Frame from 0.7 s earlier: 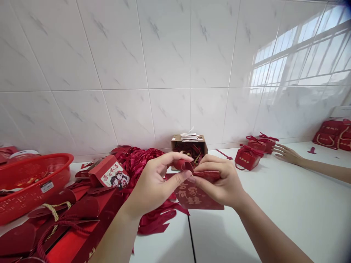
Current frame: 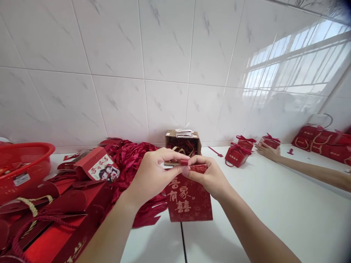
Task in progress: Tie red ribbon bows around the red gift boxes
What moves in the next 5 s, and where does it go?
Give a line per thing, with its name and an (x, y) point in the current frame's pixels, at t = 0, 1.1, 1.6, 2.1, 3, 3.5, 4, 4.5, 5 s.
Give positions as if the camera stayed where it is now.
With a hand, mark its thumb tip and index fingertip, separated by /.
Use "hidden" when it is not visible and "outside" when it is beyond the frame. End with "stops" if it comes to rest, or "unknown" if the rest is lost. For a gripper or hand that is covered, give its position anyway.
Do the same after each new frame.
red gift box with gold lettering and loop handle: (188, 196) (254, 169) stops
red gift box with cartoon wedding couple: (99, 167) (99, 167) (97, 170) (146, 156) (160, 165) (152, 166) (141, 168) (124, 170) (182, 212)
short red handle strap: hidden hidden hidden hidden hidden hidden hidden (192, 156) (181, 184)
right hand: (184, 170)/(187, 168) (122, 167)/(123, 152) (103, 165)/(104, 157) (160, 137)/(165, 135) (194, 136)/(192, 135) (185, 165)/(182, 164) (182, 165)/(182, 166) (185, 147)/(189, 146) (191, 197)/(193, 187)

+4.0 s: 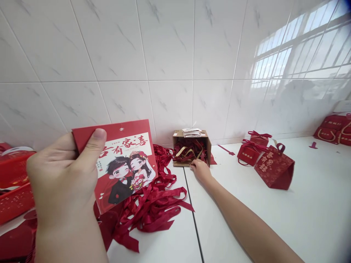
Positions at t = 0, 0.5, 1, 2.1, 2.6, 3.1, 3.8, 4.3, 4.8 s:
red gift box with cartoon wedding couple: (151, 177) (133, 183) (205, 234) (193, 244) (201, 243) (166, 192) (187, 179) (198, 181) (196, 166)
short red handle strap: hidden (204, 157) (197, 193) (206, 200) (207, 196) (227, 144) (206, 178) (216, 173) (203, 170)
right hand: (192, 166)/(192, 167) (196, 148)/(200, 147) (210, 208)/(212, 197) (213, 195)/(219, 195) (216, 193)/(226, 192) (240, 150)/(240, 148) (207, 167)/(202, 168) (209, 160)/(220, 141) (208, 157)/(219, 158)

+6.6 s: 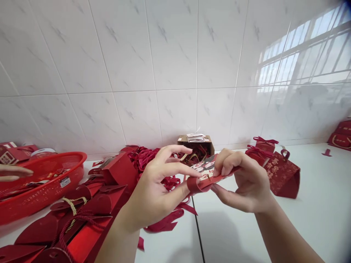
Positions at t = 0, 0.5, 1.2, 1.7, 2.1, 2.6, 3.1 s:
red gift box with cartoon wedding couple: (206, 171) (204, 180) (201, 175) (199, 174) (206, 177) (201, 180) (199, 185)
short red handle strap: (194, 185) (192, 176) (194, 187) (202, 197) (198, 192) (195, 180) (194, 169)
left hand: (194, 181)/(200, 177) (201, 172)/(203, 166) (200, 184)/(209, 184) (201, 197)/(212, 185) (194, 182)/(212, 183) (195, 177)/(208, 174) (196, 170)/(189, 145)
right hand: (213, 187)/(228, 181) (211, 184)/(224, 176) (213, 188)/(229, 181) (215, 186)/(231, 182) (215, 186)/(232, 184) (213, 180)/(228, 177) (208, 176)/(222, 169)

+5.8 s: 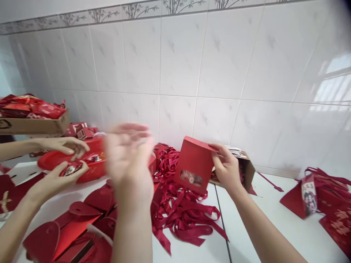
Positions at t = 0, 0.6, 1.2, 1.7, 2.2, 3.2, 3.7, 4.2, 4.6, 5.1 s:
red gift box with oval window: (195, 165) (242, 189) (220, 185) (198, 168) (200, 168) (187, 166) (190, 166) (193, 166) (269, 183) hidden
short red handle strap: hidden hidden hidden hidden hidden hidden hidden hidden (248, 176) (285, 211)
left hand: (154, 141)/(144, 129) (226, 154)/(218, 158) (217, 156)/(210, 158) (187, 142)/(182, 140) (188, 142)/(184, 141) (178, 140)/(171, 134) unknown
right hand: (212, 152)/(207, 147) (246, 169)/(239, 164) (229, 161)/(220, 164) (238, 179)/(234, 175) (221, 187)/(217, 183) (221, 177)/(223, 173) (225, 175)/(225, 171) (227, 168)/(225, 167) (252, 169)/(248, 165) (292, 208)/(295, 220)

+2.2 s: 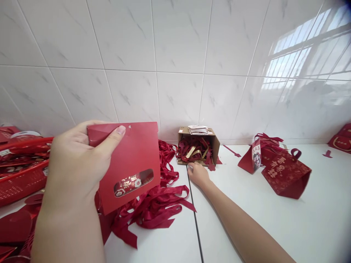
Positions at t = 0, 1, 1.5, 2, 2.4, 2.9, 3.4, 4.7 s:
red gift box with oval window: (127, 165) (115, 165) (117, 166) (119, 166) (166, 188) (215, 222) (222, 227) (201, 183)
short red handle strap: hidden hidden hidden hidden (203, 156) (224, 195) (225, 188) (221, 175)
left hand: (125, 130)/(122, 129) (110, 129)/(100, 122) unknown
right hand: (190, 169)/(188, 166) (190, 159)/(192, 155) (194, 156)/(194, 153) (194, 150)/(192, 149) (207, 148)/(203, 144) (232, 188)/(232, 205) (232, 178)/(233, 189) (222, 169)/(220, 170)

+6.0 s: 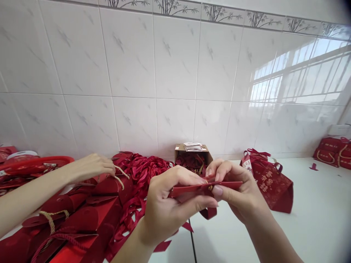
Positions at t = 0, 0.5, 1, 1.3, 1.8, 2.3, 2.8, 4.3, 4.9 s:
red gift box with oval window: (202, 193) (177, 177) (181, 179) (203, 186) (195, 187) (197, 187) (190, 179) (197, 187) (215, 175)
short red handle strap: (210, 210) (206, 172) (203, 165) (249, 172) (236, 193) (234, 192) (228, 195) (226, 196) (213, 144)
left hand: (213, 199)/(205, 192) (177, 160)/(168, 165) (180, 164)/(174, 166) (207, 192)/(207, 194) (218, 209)/(217, 208) (210, 203)/(209, 198) (205, 191)/(203, 186) (206, 191)/(206, 191) (178, 161)/(169, 144)
right hand: (212, 189)/(218, 185) (209, 176)/(209, 174) (222, 171)/(222, 174) (259, 168)/(289, 162) (220, 187)/(215, 181) (220, 187)/(212, 187) (218, 199)/(211, 191) (202, 197)/(212, 194) (229, 167)/(225, 160)

